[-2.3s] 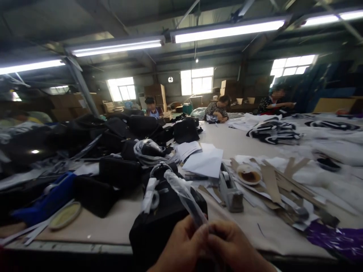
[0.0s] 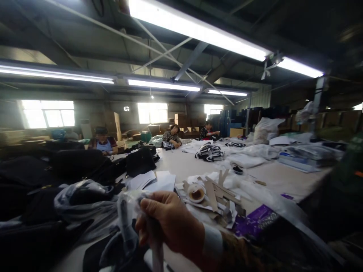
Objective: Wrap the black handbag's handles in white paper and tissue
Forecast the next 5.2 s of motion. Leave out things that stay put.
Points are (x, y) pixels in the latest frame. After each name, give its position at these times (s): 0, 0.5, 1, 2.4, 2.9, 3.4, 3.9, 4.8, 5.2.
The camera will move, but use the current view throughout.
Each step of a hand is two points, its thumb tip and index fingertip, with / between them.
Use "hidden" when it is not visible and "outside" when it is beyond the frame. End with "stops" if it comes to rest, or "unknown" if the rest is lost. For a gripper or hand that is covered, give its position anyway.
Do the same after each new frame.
black strap in clear plastic sleeve: (139, 212) (129, 215) (129, 217) (155, 245) (117, 242) (103, 237) (119, 238) (108, 246) (125, 232)
right hand: (143, 201)/(141, 213) (124, 206)/(126, 212) (137, 253)/(138, 266) outside (136, 260)/(140, 265) (130, 266)/outside outside outside outside

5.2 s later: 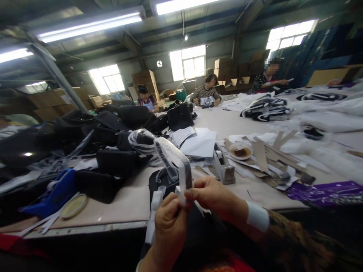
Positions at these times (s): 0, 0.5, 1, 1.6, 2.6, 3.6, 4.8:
black strap in clear plastic sleeve: (177, 165) (174, 173) (166, 176) (171, 185) (173, 190) (179, 196) (181, 188)
left hand: (189, 202)/(190, 212) (187, 196)/(186, 197) (182, 201)/(186, 202) (187, 213)/(189, 211) (182, 204)/(183, 207) (185, 205)/(185, 211) (186, 192)/(186, 203)
right hand: (184, 195)/(190, 201) (185, 206)/(190, 210) (184, 205)/(190, 213) (180, 205)/(190, 210) (180, 208)/(188, 213) (177, 196)/(185, 199) (189, 206)/(187, 208)

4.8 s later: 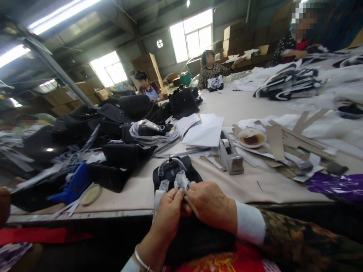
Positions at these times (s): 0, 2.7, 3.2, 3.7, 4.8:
black strap in clear plastic sleeve: (181, 183) (214, 159) (203, 163) (190, 168) (188, 168)
white wrapping sheet: hidden hidden outside (347, 230) (207, 210)
left hand: (185, 188)/(186, 197) (217, 157)/(212, 166) unknown

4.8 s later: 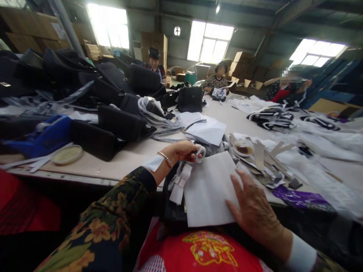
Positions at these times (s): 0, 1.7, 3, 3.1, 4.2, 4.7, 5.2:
white wrapping sheet: (210, 190) (202, 183) (207, 202) (207, 203) (201, 190) stops
coiled strap bundle tied with white paper: (179, 183) (179, 183) (179, 183) (179, 183) (169, 185) (172, 187) (173, 183)
left hand: (202, 150)/(203, 153) (195, 150)/(196, 153) stops
right hand: (232, 197)/(230, 177) (179, 216)/(180, 215) (193, 173)/(186, 168) (193, 172)/(188, 172) (171, 177)/(172, 180) (175, 176)/(175, 175) (183, 173)/(177, 176)

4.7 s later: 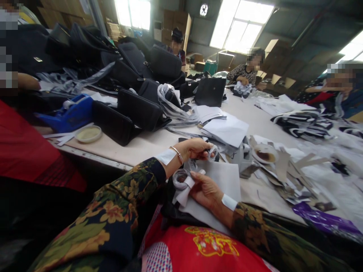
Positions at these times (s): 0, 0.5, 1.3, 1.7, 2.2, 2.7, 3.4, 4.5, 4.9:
black strap in clear plastic sleeve: (213, 153) (211, 152) (209, 152) (210, 154) (210, 154) (205, 153) (207, 152) stops
white wrapping sheet: (216, 193) (216, 193) (218, 198) (216, 197) (212, 200) stops
left hand: (215, 148)/(215, 153) (214, 149)/(213, 152) (212, 149)/(211, 152) (212, 150)/(212, 153) (213, 151)/(213, 154) (208, 151)/(207, 153) stops
right hand: (191, 173)/(190, 172) (200, 172)/(194, 174) (209, 174)/(208, 167) (224, 171)/(224, 157) (176, 180)/(177, 185) unknown

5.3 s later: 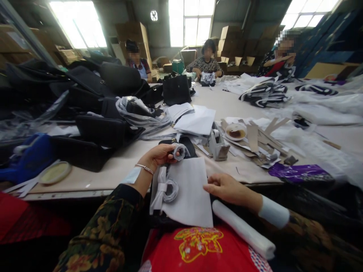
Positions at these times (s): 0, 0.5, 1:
white wrapping sheet: (187, 192) (188, 180) (192, 182)
left hand: (179, 149)/(179, 151) (187, 148)/(188, 152) (187, 151)/(190, 156)
right hand: (203, 187)/(208, 190) (201, 167)/(205, 172) (226, 209)/(214, 198)

